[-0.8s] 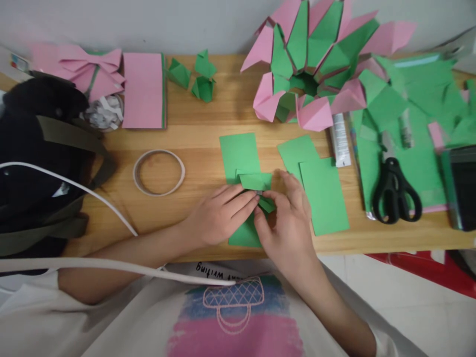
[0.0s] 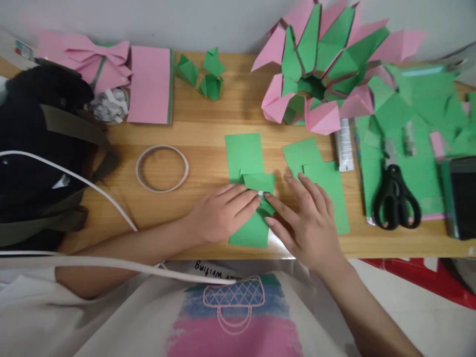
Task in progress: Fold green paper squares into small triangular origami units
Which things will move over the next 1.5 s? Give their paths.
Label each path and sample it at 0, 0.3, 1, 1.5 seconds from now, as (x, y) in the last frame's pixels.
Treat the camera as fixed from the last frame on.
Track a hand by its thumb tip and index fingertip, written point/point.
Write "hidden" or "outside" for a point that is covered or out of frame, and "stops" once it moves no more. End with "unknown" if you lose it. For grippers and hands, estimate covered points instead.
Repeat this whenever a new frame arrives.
left hand: (251, 207)/(259, 200) (247, 204)/(256, 199) (246, 207)/(253, 204) (239, 206)/(254, 205)
right hand: (268, 217)/(266, 197) (265, 220)/(263, 198) (269, 216)/(263, 198) (275, 205)/(270, 205)

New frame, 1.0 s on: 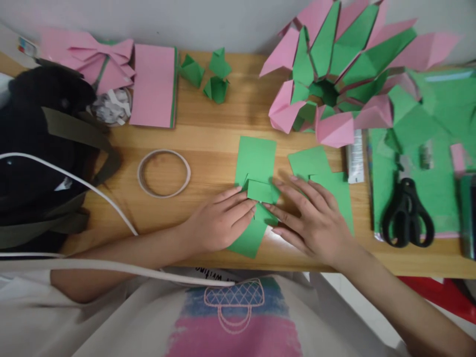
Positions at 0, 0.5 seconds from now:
right hand: (271, 227)/(265, 207) (278, 217)/(273, 215)

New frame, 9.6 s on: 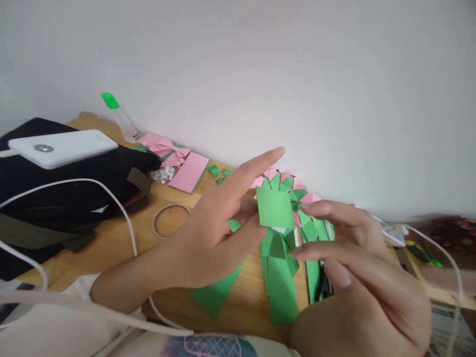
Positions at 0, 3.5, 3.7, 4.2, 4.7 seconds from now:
left hand: (273, 216)/(296, 146) (264, 232)/(298, 166) (264, 236)/(304, 168) unknown
right hand: (330, 254)/(301, 262) (291, 249)/(282, 254) (287, 250)/(277, 253) unknown

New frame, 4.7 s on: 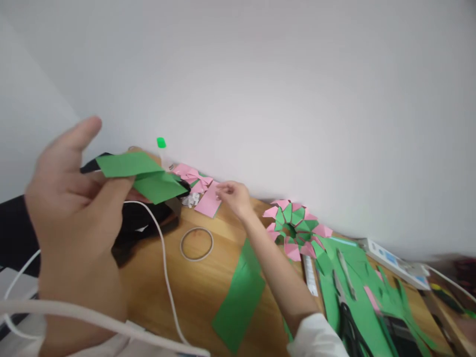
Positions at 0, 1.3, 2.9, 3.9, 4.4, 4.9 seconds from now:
folded green paper piece: hidden (312, 240) (302, 253) (311, 247) (310, 260) (310, 257)
right hand: (214, 186)/(216, 184) (319, 257)/(321, 260) (307, 252)/(309, 262) (324, 249)/(328, 240) (324, 252)/(325, 250) (315, 252)/(314, 249)

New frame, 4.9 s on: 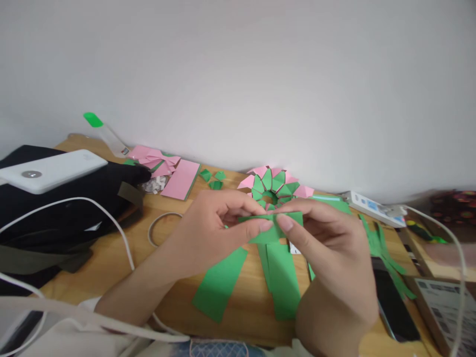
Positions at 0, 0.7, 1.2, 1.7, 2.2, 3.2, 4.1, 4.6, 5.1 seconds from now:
folded green paper piece: (271, 225) (266, 217) (271, 203) (273, 220) (267, 221) (262, 208) (274, 196) (279, 196) (271, 194)
left hand: (272, 222)/(270, 226) (268, 206)/(259, 217) (265, 205)/(249, 221) (266, 219)/(235, 235) (255, 218)/(243, 239) (268, 202)/(257, 215) (258, 184)/(262, 188) (256, 203)/(277, 194) (261, 205)/(277, 178)
right hand: (276, 218)/(273, 215) (272, 203)/(271, 213) (269, 206)/(272, 215) (293, 200)/(278, 216) (270, 214)/(270, 221) (269, 217)/(273, 230) (275, 211)/(279, 230) (274, 214)/(276, 223) (271, 211)/(266, 211)

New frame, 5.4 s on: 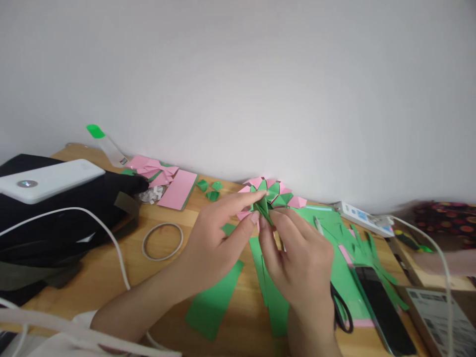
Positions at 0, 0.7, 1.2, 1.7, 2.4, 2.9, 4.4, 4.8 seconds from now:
folded green paper piece: (264, 209) (266, 222) (267, 224) (266, 232) (258, 225) (260, 226) (260, 222) (261, 219)
left hand: (256, 214)/(268, 193) (260, 219)/(267, 225) (265, 221)/(266, 226) (262, 221)/(265, 233) (257, 214)/(259, 228) (256, 213)/(261, 225) (257, 214)/(260, 224) (256, 219)/(264, 216)
right hand: (264, 223)/(260, 224) (265, 227)/(272, 243) (266, 231)/(270, 224) (281, 211)/(272, 223) (266, 220)/(266, 227) (269, 214)/(268, 221) (263, 224)/(265, 227) (263, 223)/(269, 223)

